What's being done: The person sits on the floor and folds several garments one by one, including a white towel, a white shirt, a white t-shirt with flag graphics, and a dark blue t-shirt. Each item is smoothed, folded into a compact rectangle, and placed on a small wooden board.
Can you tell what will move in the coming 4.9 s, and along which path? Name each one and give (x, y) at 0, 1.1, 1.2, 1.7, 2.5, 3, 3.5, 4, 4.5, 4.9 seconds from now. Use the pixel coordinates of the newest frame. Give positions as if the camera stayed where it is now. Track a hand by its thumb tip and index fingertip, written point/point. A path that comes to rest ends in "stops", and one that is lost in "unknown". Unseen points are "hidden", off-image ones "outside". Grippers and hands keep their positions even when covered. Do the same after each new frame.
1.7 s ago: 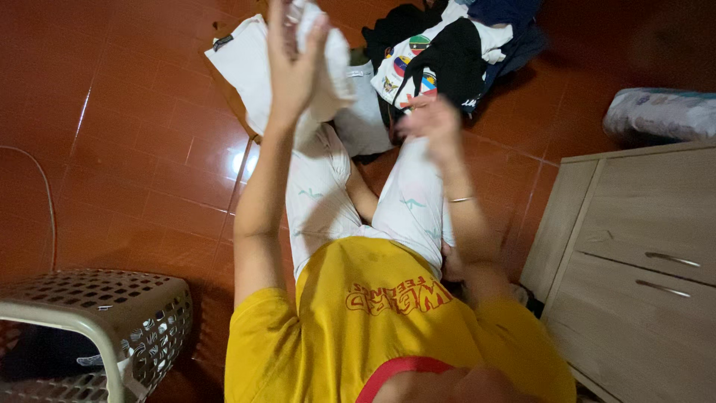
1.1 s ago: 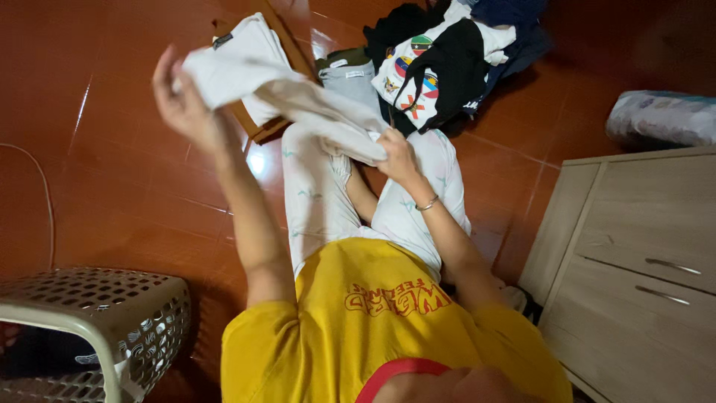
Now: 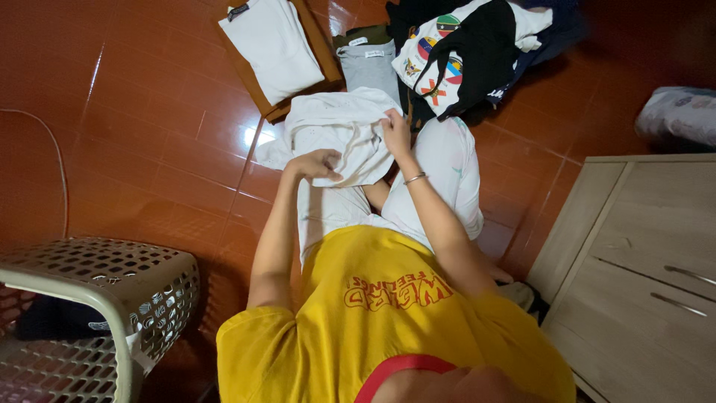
white eyelet top: (333, 134) (336, 136) (339, 136) (338, 136) (339, 127) (332, 87) (323, 84) (362, 103) (349, 111) (345, 98)
left hand: (341, 176)/(337, 157) (335, 112)/(360, 107) (334, 115)/(360, 110) (332, 130)/(342, 116) (364, 100)/(382, 108) (276, 49)/(279, 45) (295, 137)/(291, 135) (271, 158)/(263, 149) (309, 154)/(302, 149) (283, 126)/(282, 127)
right hand: (380, 118)/(382, 115) (374, 139)/(374, 120) (373, 141)/(371, 123) (405, 112)/(399, 108) (398, 145)/(411, 136) (395, 120)/(415, 99) (389, 131)/(393, 128) (490, 73)/(503, 63) (383, 144)/(394, 132) (402, 102)/(398, 93)

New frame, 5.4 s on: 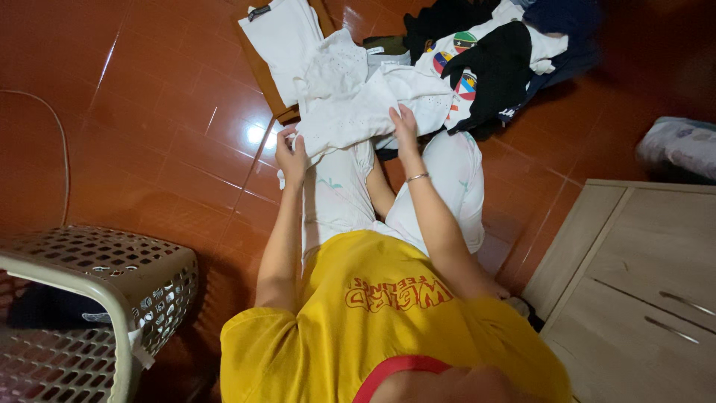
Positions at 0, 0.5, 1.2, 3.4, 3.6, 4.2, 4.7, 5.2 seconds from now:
white eyelet top: (358, 103) (385, 120) (388, 130) (456, 52) (419, 108) (398, 168) (398, 161) (394, 159)
left hand: (300, 136)/(293, 130) (329, 149)/(325, 141) (336, 180)/(339, 168) unknown
right hand: (388, 110)/(398, 98) (499, 105)/(509, 82) (440, 163)/(458, 159) (654, 90)/(666, 74) (528, 172)/(536, 170) (481, 240)/(481, 240) (495, 217)/(490, 217) (485, 202)/(478, 198)

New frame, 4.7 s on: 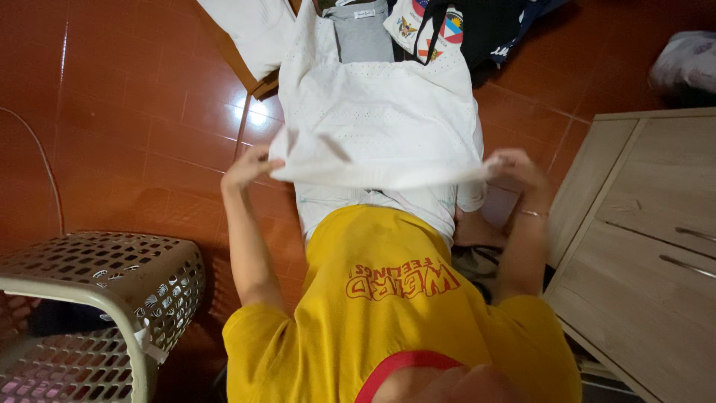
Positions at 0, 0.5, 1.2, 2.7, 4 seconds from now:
left hand: (284, 161)/(288, 154) (283, 161)/(284, 157) (270, 185)/(273, 171) (272, 128)/(273, 130) (293, 133)/(288, 119)
right hand: (488, 166)/(484, 166) (477, 151)/(470, 147) (470, 170)/(477, 154) (323, 163)/(316, 146) (330, 147)/(317, 132)

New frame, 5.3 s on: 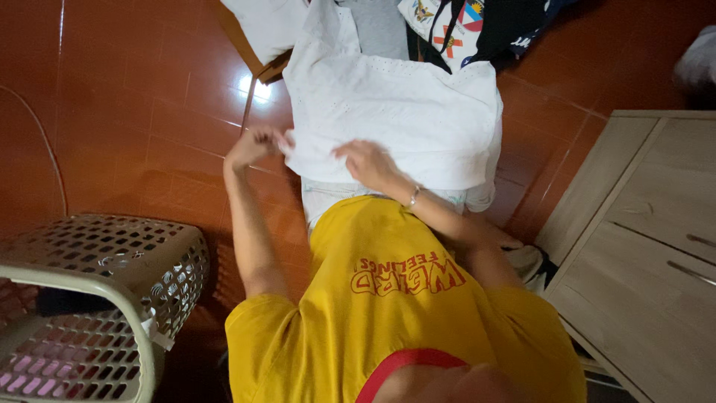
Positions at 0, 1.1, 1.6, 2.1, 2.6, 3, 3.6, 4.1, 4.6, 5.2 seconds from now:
white eyelet top: (394, 121) (410, 103) (393, 132) (391, 142) (385, 137) (388, 141) (399, 141) (467, 138) (479, 148) (488, 149)
left hand: (277, 147)/(287, 141) outside/(306, 2) (279, 122)/(269, 98) (289, 108)/(279, 98) (274, 100)/(268, 95) (295, 156)/(293, 143) (318, 135)/(327, 125) (463, 132)/(446, 107) (517, 165)/(521, 133) (476, 173)/(491, 148)
right hand: (352, 156)/(339, 150) (531, 55)/(525, 54) (518, 132)/(516, 130) (487, 132)/(505, 124) (480, 128)/(513, 115) (299, 186)/(298, 132) (322, 167)/(314, 131) (489, 134)/(477, 109) (543, 147)/(527, 131) (529, 179)/(545, 166)

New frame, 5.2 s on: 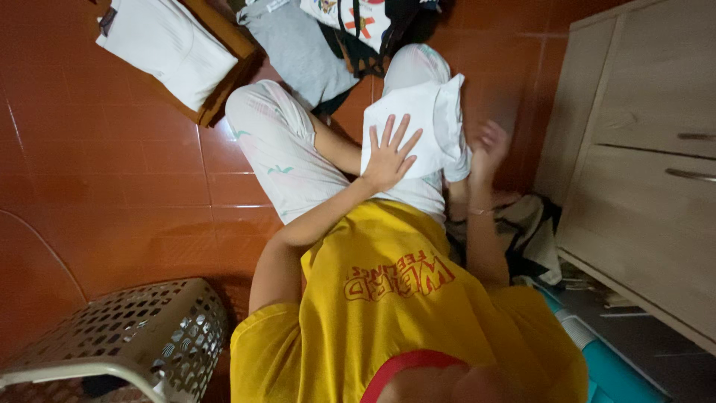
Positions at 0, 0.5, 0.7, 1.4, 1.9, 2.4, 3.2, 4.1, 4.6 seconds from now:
white eyelet top: (414, 129) (414, 125) (409, 124) (240, 43) (123, 16) (129, 19) (143, 13) stops
black strappy top: (403, 13) (403, 13) (403, 13) (403, 13) (403, 13) (403, 13) (403, 13) outside (470, 7)
white t-shirt with flag graphics: (352, 16) (352, 16) (352, 16) (352, 16) (352, 16) (352, 16) (352, 16) (352, 16) outside
left hand: (413, 155)/(417, 126) (401, 115)/(395, 92) (396, 114)/(392, 91) (176, 67)/(172, 46) (88, 42)/(68, 29) (30, 9)/(24, 5) outside outside outside
right hand: (469, 143)/(481, 125) (418, 166)/(414, 164) (402, 150)/(404, 146) (238, 41)/(221, 29) (127, 10)/outside outside outside outside outside

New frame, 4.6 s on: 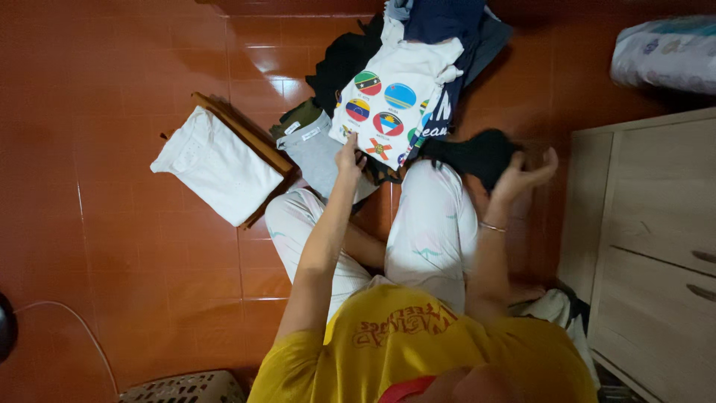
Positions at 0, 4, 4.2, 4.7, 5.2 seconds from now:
black strappy top: (479, 154) (442, 242) stops
white t-shirt with flag graphics: (389, 101) (372, 158) (355, 200) (344, 202) (347, 198)
left hand: (354, 131)/(356, 138) (375, 142)/(367, 106) (368, 192)/(374, 167) (244, 242)/(227, 229) (268, 243)/(261, 220)
right hand: (525, 152)/(553, 149) (482, 205)/(487, 202) (462, 231)/(461, 221) (459, 230)/(467, 213) (447, 252)/(457, 229)

